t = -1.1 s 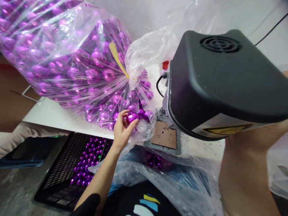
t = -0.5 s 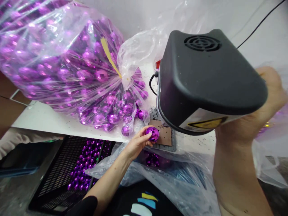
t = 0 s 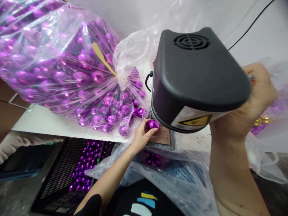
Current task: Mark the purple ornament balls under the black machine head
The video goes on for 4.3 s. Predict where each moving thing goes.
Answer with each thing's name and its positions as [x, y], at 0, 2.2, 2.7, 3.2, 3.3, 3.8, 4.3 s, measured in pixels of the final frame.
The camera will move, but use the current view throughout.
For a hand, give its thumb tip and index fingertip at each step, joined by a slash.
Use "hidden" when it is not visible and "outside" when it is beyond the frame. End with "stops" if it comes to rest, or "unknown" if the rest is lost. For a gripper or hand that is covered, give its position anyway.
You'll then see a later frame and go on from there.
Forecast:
purple faceted ornament ball: [152, 126] [159, 129] [159, 129] [157, 142] [157, 146] hidden hidden
purple faceted ornament ball: [142, 113] [142, 113] [142, 113] [142, 113] [142, 113] [144, 113] [145, 128]
left hand: [156, 128]/[153, 121] [164, 135]/[163, 124] [165, 135]/[163, 123] [158, 149]/[163, 137] [162, 160]/[165, 142] [143, 116]/[144, 108] [141, 125]/[148, 121]

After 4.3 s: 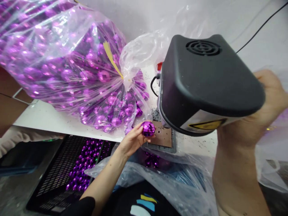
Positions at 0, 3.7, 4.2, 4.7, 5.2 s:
purple faceted ornament ball: hidden hidden [146, 130] [154, 129] [151, 129]
red machine lever handle: hidden [267, 106] [266, 101] [267, 97] [267, 93]
left hand: [144, 126]/[151, 123] [141, 112]/[142, 110] [143, 127]/[147, 122] [154, 128]/[154, 123] [146, 122]/[153, 127]
right hand: [241, 74]/[228, 91] [264, 90]/[232, 99] [257, 85]/[230, 93] [252, 81]/[231, 91] [252, 79]/[230, 91]

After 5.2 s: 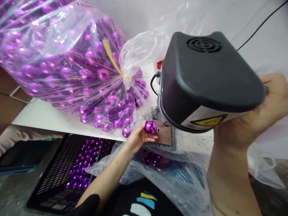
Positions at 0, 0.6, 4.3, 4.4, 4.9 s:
purple faceted ornament ball: [150, 127] [153, 127] [162, 129] [161, 129] [155, 160]
red machine lever handle: [266, 90] [265, 90] hidden [272, 106] hidden
left hand: [146, 120]/[153, 126] [157, 128]/[154, 121] [166, 135]/[163, 123] [165, 135]/[163, 124] [149, 145]/[146, 134]
right hand: [252, 76]/[229, 89] [259, 78]/[231, 89] unknown

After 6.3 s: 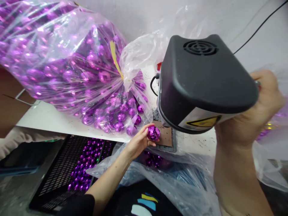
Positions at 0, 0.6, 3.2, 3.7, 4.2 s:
purple faceted ornament ball: [153, 133] [158, 128] [162, 130] [160, 155] hidden
left hand: [151, 130]/[154, 126] [159, 133]/[158, 123] [167, 135]/[163, 125] [160, 150]/[159, 134] [144, 121]/[140, 115]

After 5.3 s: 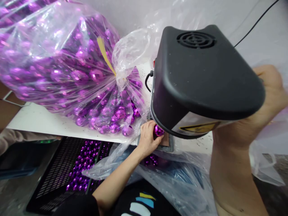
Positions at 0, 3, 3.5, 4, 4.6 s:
purple faceted ornament ball: [159, 130] [159, 167] hidden hidden hidden
purple faceted ornament ball: hidden hidden [135, 116] [148, 133] [154, 127]
left hand: [162, 134]/[160, 125] [152, 145]/[153, 137] [137, 120]/[134, 112] [147, 130]/[149, 129] [157, 132]/[153, 121]

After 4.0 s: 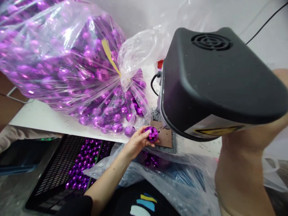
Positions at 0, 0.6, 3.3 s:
purple faceted ornament ball: [152, 134] [157, 128] [162, 131]
left hand: [151, 131]/[153, 129] [161, 133]/[157, 122] [166, 137]/[164, 126]

